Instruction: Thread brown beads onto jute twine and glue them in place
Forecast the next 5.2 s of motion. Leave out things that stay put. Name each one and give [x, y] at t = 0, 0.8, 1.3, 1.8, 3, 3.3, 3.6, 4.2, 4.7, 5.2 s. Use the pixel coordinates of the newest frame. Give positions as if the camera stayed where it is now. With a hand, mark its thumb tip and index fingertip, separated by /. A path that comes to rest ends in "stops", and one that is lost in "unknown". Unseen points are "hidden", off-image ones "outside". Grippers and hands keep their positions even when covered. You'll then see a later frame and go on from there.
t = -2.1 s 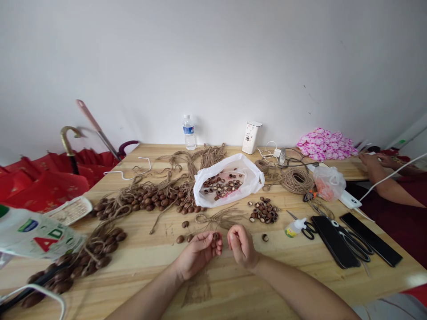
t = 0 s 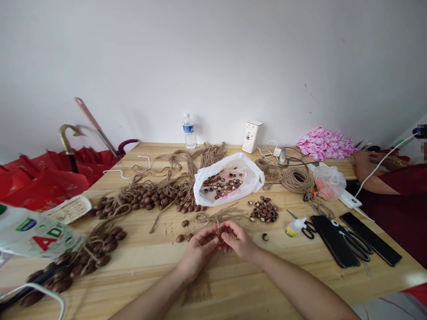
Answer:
left hand: [220, 239]/[221, 227] [217, 236]/[221, 234] [217, 231]/[221, 240] [219, 237]/[222, 236] [220, 240]/[225, 238] [220, 240]/[224, 240] [216, 235]/[222, 238] [214, 230]/[218, 239] [221, 240]/[219, 233] [221, 241]/[221, 234]
right hand: [221, 234]/[219, 230] [226, 225]/[224, 233] [223, 229]/[223, 235] [218, 241]/[222, 234] [219, 240]/[222, 246] [219, 240]/[221, 247] [218, 242]/[217, 236] [219, 242]/[217, 238] [226, 236]/[222, 233] [227, 234]/[222, 233]

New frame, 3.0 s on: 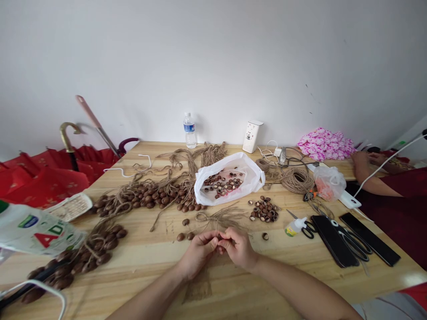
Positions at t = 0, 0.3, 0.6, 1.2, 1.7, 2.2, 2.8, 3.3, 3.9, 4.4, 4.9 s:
round brown bead: [219, 238] [218, 238] [218, 236] [216, 235] [218, 236] [217, 237] [217, 241] [214, 241] hidden hidden [192, 246]
left hand: [220, 239]/[225, 237] [220, 239]/[224, 239] [217, 234]/[222, 237] [214, 229]/[219, 238] [221, 239]/[220, 232] [221, 240]/[221, 233] [222, 242]/[217, 242] [218, 240]/[215, 244] [192, 231]/[195, 227] [215, 255]/[216, 265] unknown
right hand: [219, 239]/[222, 244] [219, 239]/[221, 245] [218, 241]/[217, 235] [219, 241]/[218, 237] [226, 235]/[222, 232] [228, 233]/[222, 232] [227, 232]/[221, 231] [229, 227]/[223, 225] [235, 224]/[229, 219] [226, 246]/[225, 250] [272, 223]/[264, 223]

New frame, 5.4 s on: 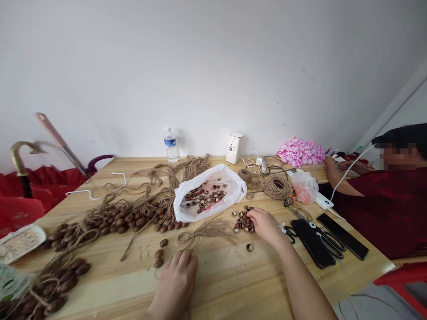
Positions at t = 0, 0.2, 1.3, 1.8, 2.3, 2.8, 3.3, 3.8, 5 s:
hollow brown bead half shell: hidden [238, 226] [206, 263] stops
small glue bottle with yellow label: [282, 228] [282, 228] [282, 228] [277, 232] [247, 234] [219, 251] [212, 243] [209, 238] [213, 231]
left hand: [194, 263]/[198, 265] [193, 261]/[198, 261] [204, 266]/[207, 255] [204, 267]/[206, 258] [207, 267]/[210, 258] [207, 266]/[210, 258] [204, 267]/[205, 258] stops
right hand: [254, 219]/[246, 220] [243, 230]/[236, 225] [227, 246]/[216, 237] [270, 234]/[283, 221] [252, 242]/[245, 226] [224, 256]/[216, 248] [205, 248]/[206, 234] [200, 253]/[203, 232] [207, 230]/[211, 226]

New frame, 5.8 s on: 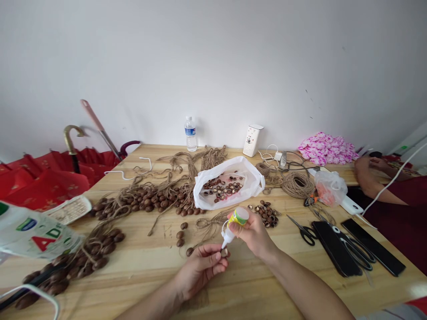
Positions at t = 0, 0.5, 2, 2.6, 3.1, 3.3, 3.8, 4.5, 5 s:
right hand: [228, 225]/[231, 220] [227, 224]/[231, 220] [237, 212]/[233, 216] [235, 216]/[232, 216] [234, 220]/[232, 220] [234, 219]/[232, 219] [234, 215]/[232, 217] [231, 221]/[230, 220] [232, 219]/[231, 218]

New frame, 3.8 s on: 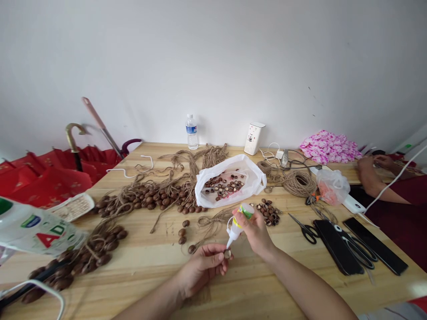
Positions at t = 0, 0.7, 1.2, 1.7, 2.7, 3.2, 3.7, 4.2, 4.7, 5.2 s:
right hand: [237, 213]/[234, 215] [233, 219]/[232, 218] [235, 217]/[233, 216] [236, 216]/[235, 216] [232, 219]/[232, 218] [232, 220]/[232, 219] [233, 218]/[233, 218] [234, 220]/[233, 217] [234, 224]/[232, 220] [234, 227]/[232, 221]

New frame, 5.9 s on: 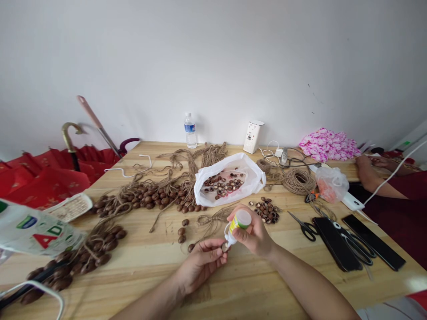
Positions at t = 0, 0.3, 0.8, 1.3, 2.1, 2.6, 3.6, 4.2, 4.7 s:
right hand: [234, 230]/[229, 222] [233, 232]/[229, 224] [231, 230]/[228, 224] [234, 216]/[232, 216] [235, 230]/[230, 223] [235, 230]/[230, 222] [231, 239]/[228, 229] [233, 237]/[230, 227] [235, 240]/[230, 227]

